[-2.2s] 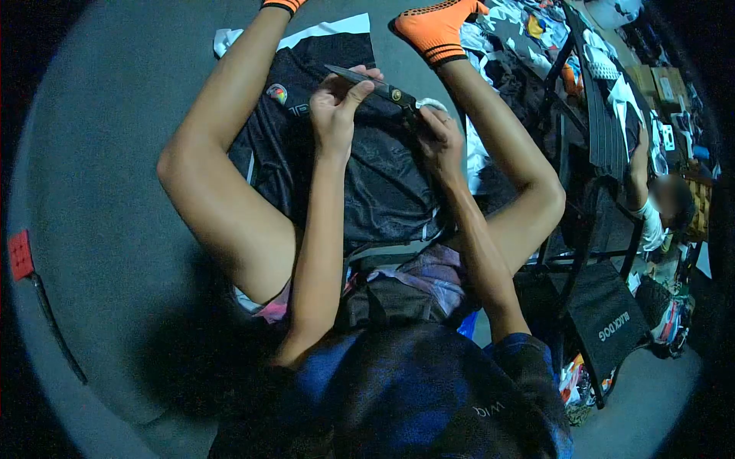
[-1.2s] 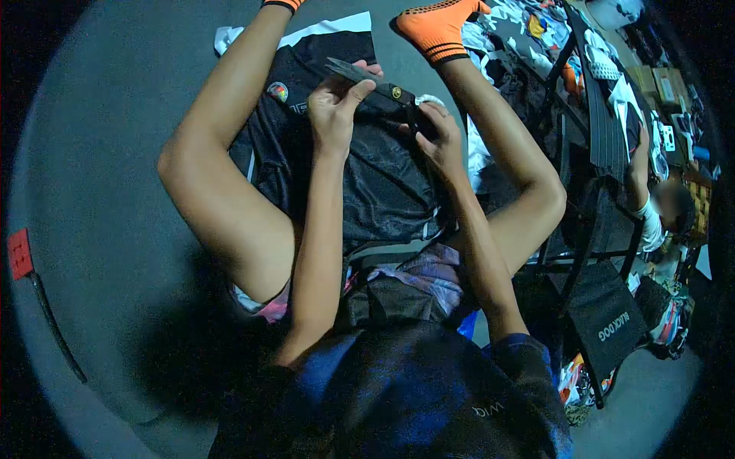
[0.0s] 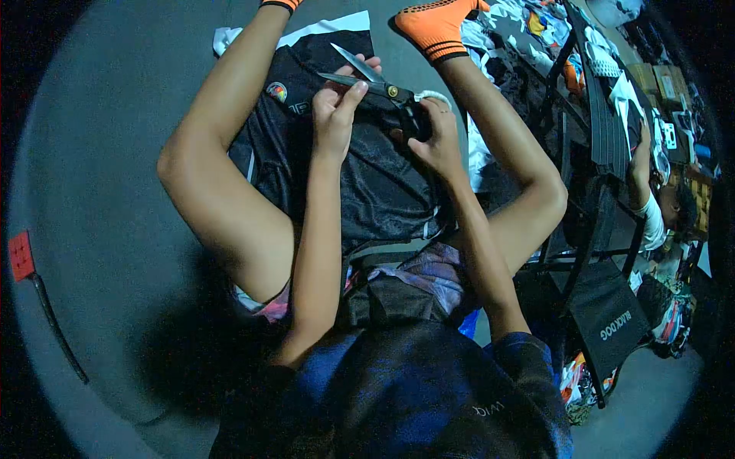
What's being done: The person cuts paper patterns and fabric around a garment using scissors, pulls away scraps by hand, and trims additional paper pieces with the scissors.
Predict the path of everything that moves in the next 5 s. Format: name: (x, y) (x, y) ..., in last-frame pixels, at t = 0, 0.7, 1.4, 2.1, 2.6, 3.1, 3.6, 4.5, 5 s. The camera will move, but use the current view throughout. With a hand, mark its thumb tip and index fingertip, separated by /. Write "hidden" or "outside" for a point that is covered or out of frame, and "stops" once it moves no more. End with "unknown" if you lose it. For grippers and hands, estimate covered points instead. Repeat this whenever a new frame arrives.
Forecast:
right hand: (407, 138)/(420, 101) (408, 138)/(421, 101) (407, 138)/(421, 101) (415, 130)/(423, 103) (417, 134)/(421, 104) (422, 132)/(421, 107) (419, 133)/(420, 107) (416, 134)/(422, 101) (423, 132)/(421, 105)

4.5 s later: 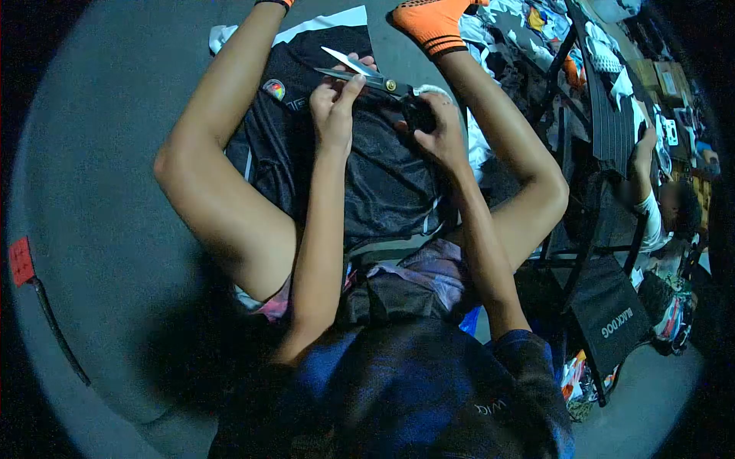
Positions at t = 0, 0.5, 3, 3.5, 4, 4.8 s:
black tailor's scissors: (390, 85) (391, 87) hidden hidden (433, 165) (430, 176)
black jersey fabric with white border: (356, 149) (356, 149) (356, 149) (356, 149) (356, 149) (313, 134)

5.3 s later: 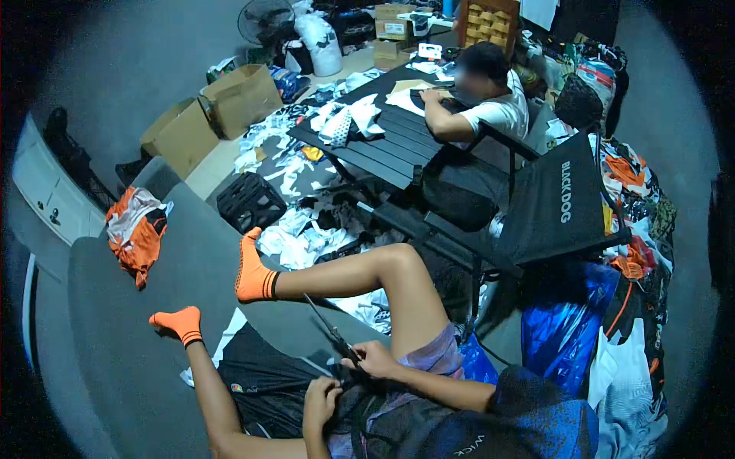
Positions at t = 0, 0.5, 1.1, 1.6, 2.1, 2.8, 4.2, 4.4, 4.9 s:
black tailor's scissors: (336, 336) (345, 366) (336, 366) stops
black jersey fabric with white border: (270, 384) (264, 403) (268, 396) (286, 391) (243, 340) (163, 362) (236, 361) (233, 365) (233, 369)
left hand: (339, 391)/(334, 384) (279, 441)/(283, 444) (282, 445)/(266, 444) outside (92, 376)/(87, 361) (101, 415)/(99, 406) (187, 359)/(175, 360) (225, 431)/(210, 428) (263, 435)/(247, 423)
right hand: (342, 359)/(353, 358) (356, 404)/(370, 389) (250, 342)/(253, 333) (327, 217)/(311, 195) (226, 100)/(220, 100) (203, 253)/(214, 260) (276, 325)/(282, 315) (282, 327)/(288, 317) (288, 326)/(300, 318)

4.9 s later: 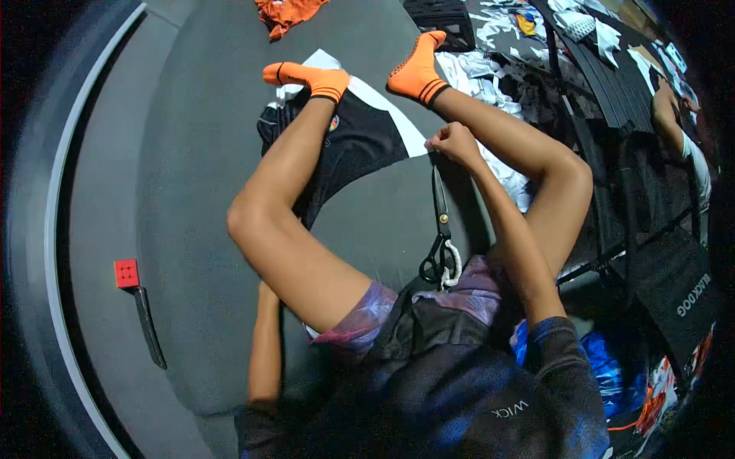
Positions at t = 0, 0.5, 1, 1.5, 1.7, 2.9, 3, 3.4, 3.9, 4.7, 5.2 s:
black tailor's scissors: (443, 219) (443, 219) (443, 219) (443, 219) (443, 224) (437, 221) (436, 217) (430, 193) stops
left hand: (315, 238)/(308, 215) (310, 219)/(307, 205) (274, 240)/(276, 231) (378, 156)/(385, 142) (418, 159)/(423, 139) (411, 160)/(419, 135) (411, 159)/(420, 134) (391, 128)/(395, 113) (403, 150)/(410, 134) stops
right hand: (424, 146)/(440, 148) (426, 147)/(441, 147) (434, 150)/(447, 150) (440, 267)/(451, 256) (433, 277)/(448, 261) (431, 252)/(440, 265) (431, 248)/(440, 262) (427, 219)/(441, 238) (427, 215)/(446, 231) (434, 222)/(453, 239) (427, 213)/(447, 231)

